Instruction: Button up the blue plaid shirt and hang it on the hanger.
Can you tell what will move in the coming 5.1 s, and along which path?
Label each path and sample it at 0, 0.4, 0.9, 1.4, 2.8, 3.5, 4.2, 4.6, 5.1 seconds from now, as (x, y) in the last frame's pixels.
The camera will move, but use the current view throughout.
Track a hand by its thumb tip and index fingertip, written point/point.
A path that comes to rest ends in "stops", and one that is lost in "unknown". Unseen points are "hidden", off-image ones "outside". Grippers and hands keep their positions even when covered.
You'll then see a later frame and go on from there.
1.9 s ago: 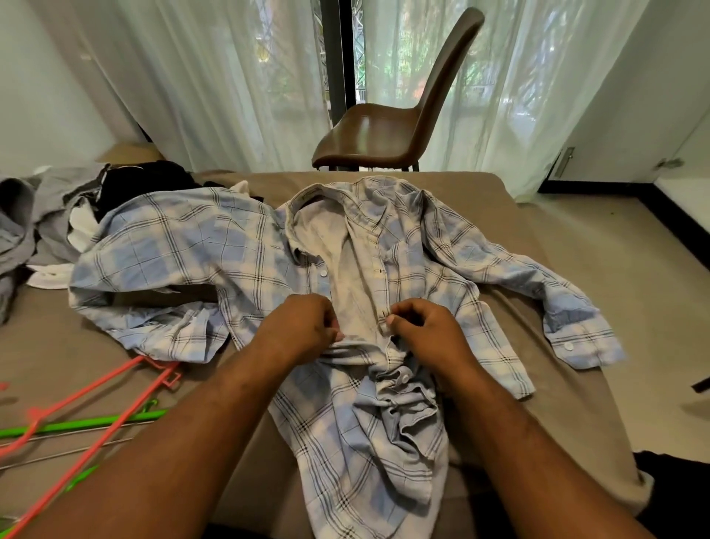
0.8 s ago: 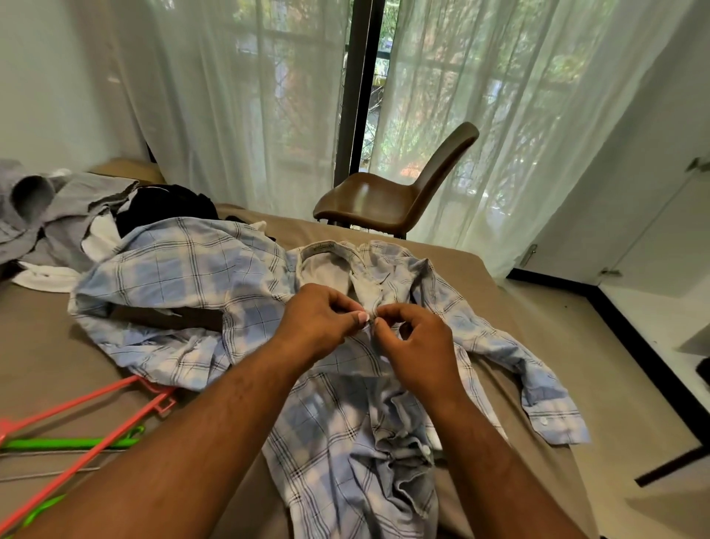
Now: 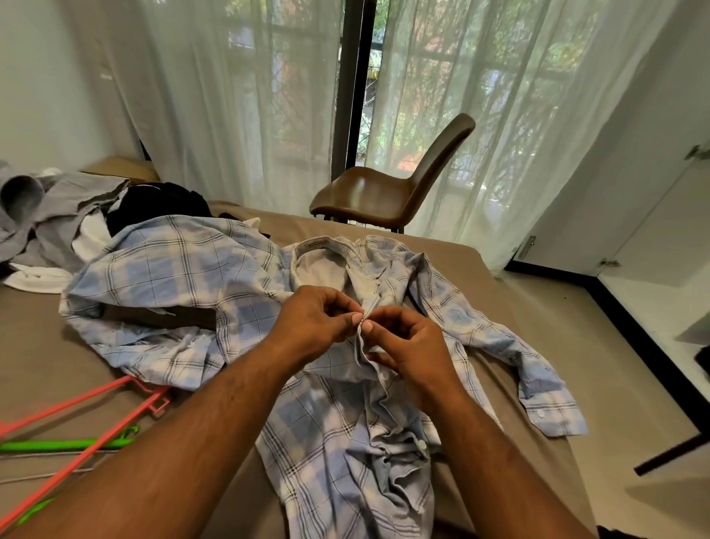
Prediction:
blue plaid shirt: (353, 367) (352, 368) (353, 369) (352, 369) (357, 371) (355, 397) (345, 395) (351, 392) (341, 365)
left hand: (358, 315)/(359, 313) (362, 309)/(361, 307) (365, 311)/(362, 304) (370, 314)/(366, 306) (373, 311)/(357, 299) (364, 372)/(350, 355) (334, 357)/(333, 349) (340, 357)/(338, 357) (334, 296)/(336, 298)
right hand: (364, 327)/(367, 319) (362, 326)/(364, 316) (373, 324)/(369, 315) (377, 320)/(374, 311) (381, 313)/(376, 310) (369, 367)/(366, 375) (342, 349)/(356, 366) (367, 351)/(370, 354) (365, 291)/(365, 284)

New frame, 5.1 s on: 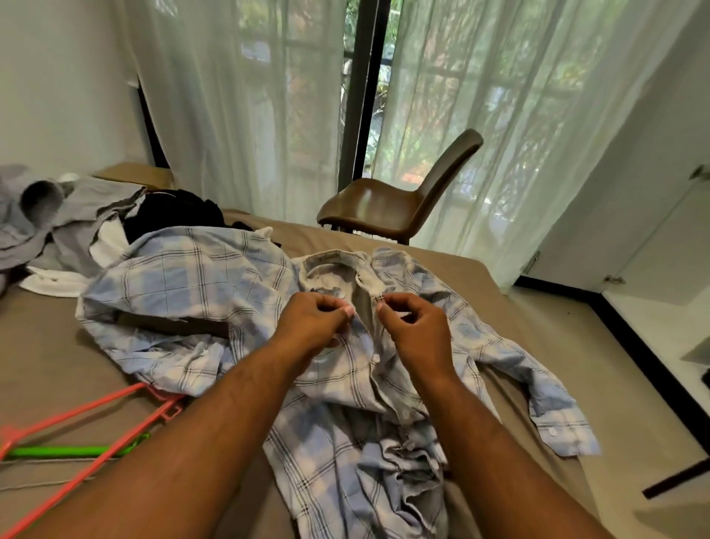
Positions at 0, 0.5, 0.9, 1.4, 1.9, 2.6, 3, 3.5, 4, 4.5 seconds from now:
blue plaid shirt: (357, 378) (345, 378) (344, 379) (349, 384) (357, 420) (368, 418) (365, 423) (358, 393) stops
red plastic hanger: (69, 445) (69, 445) (69, 445) (69, 445) (69, 445) (69, 445) (69, 445) (69, 445) outside (33, 265)
green plastic hanger: (55, 456) (55, 456) (55, 456) (55, 456) (55, 456) (55, 456) (55, 456) (55, 456) (55, 456) outside
left hand: (349, 308)/(351, 310) (347, 309)/(349, 311) (353, 315)/(355, 314) (358, 330)/(357, 331) (366, 372)/(362, 384) (368, 372)/(368, 360) (370, 373)/(363, 365) (245, 343)/(236, 330) (104, 428)/(104, 404) (156, 207)/(157, 203)
right hand: (380, 305)/(380, 297) (364, 305)/(355, 304) (365, 319)/(364, 315) (362, 336)/(360, 333) (367, 375)/(363, 379) (373, 381)/(374, 376) (377, 375)/(376, 379) (329, 366)/(329, 359) (200, 397)/(192, 397) (241, 240)/(253, 188)

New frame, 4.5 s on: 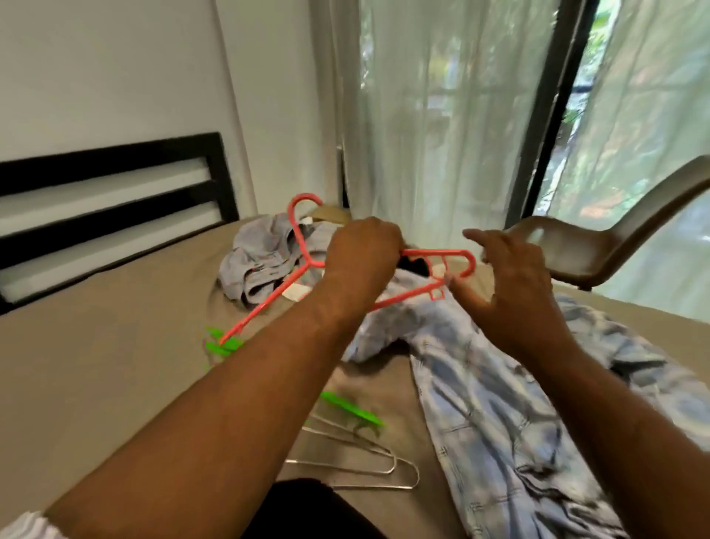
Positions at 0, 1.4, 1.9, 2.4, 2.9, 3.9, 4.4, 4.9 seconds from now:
blue plaid shirt: (521, 417) (521, 417) (521, 417) (521, 417) (535, 448) (549, 398) (587, 408) outside
red plastic hanger: (327, 283) (549, 293) (554, 276) (585, 309) (699, 269) (573, 264) (613, 261) outside
green plastic hanger: (238, 353) (285, 277) (334, 326) stops
left hand: (391, 249)/(389, 246) (307, 320)/(289, 302) (544, 308)/(556, 312) (554, 337)/(571, 342) (517, 351)/(493, 325) (471, 221)/(499, 207) (573, 194)/(611, 183) outside
right hand: (453, 278)/(466, 238) (613, 369)/(580, 363) (586, 367)/(570, 367) (638, 336)/(611, 325) (678, 311)/(658, 309) (643, 288)/(612, 274) (643, 244)/(626, 241) outside

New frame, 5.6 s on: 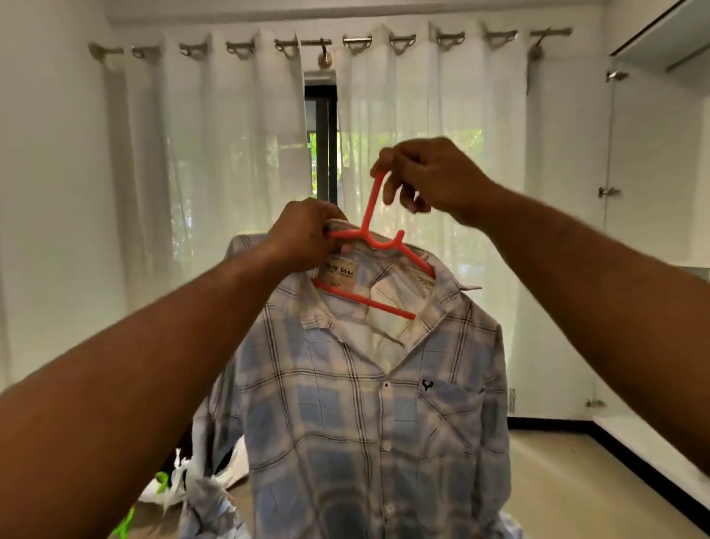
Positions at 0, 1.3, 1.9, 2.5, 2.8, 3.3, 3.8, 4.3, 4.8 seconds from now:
blue plaid shirt: (372, 428) (430, 396) (429, 409) (372, 437) outside outside outside outside outside
red plastic hanger: (372, 261) (411, 211) (405, 200) (371, 284) (358, 452) (348, 483) stops
left hand: (354, 245)/(349, 231) (271, 224)/(272, 219) (330, 215)/(322, 208) (290, 285)/(286, 285) (308, 432)/(305, 431) (342, 464)/(338, 466) (326, 520)/(326, 528) (344, 514)/(342, 519) (347, 510)/(346, 508)
right hand: (385, 157)/(378, 173) (419, 101)/(411, 107) (405, 72)/(398, 87) (380, 205)/(369, 209) (389, 357)/(386, 356) (394, 475)/(402, 490) (377, 523)/outside (382, 504)/(385, 510) (353, 509)/(350, 513)

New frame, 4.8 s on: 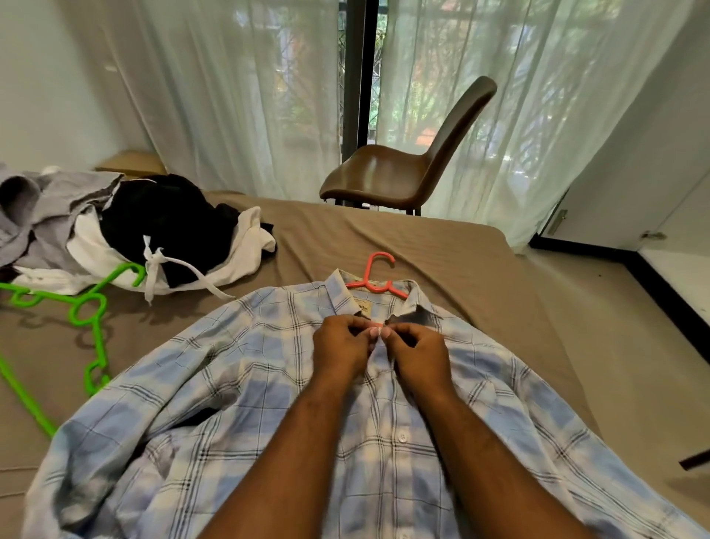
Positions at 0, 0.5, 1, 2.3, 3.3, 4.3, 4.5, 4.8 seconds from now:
right hand: (385, 327)/(381, 330) (401, 320)/(399, 321) (388, 329)/(386, 334) (379, 338)/(378, 335) (372, 341)/(372, 336) (382, 290)/(381, 278) (375, 295)/(371, 285) (378, 282)/(372, 276)

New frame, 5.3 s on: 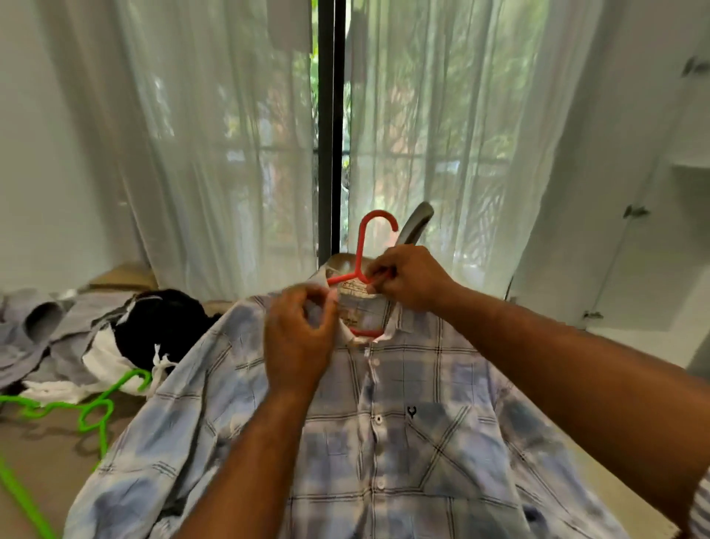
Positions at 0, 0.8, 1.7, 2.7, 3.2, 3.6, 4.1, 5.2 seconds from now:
blue plaid shirt: (372, 445) (454, 409) (503, 336) outside outside outside outside outside
red plastic hanger: (362, 283) (432, 95) (516, 186) outside outside outside outside outside
left hand: (334, 293)/(328, 297) (417, 49)/(406, 34) (483, 194)/(479, 176) outside outside outside outside outside
right hand: (373, 288)/(366, 277) (442, 80)/(458, 59) (581, 199)/(581, 192) outside outside outside outside outside

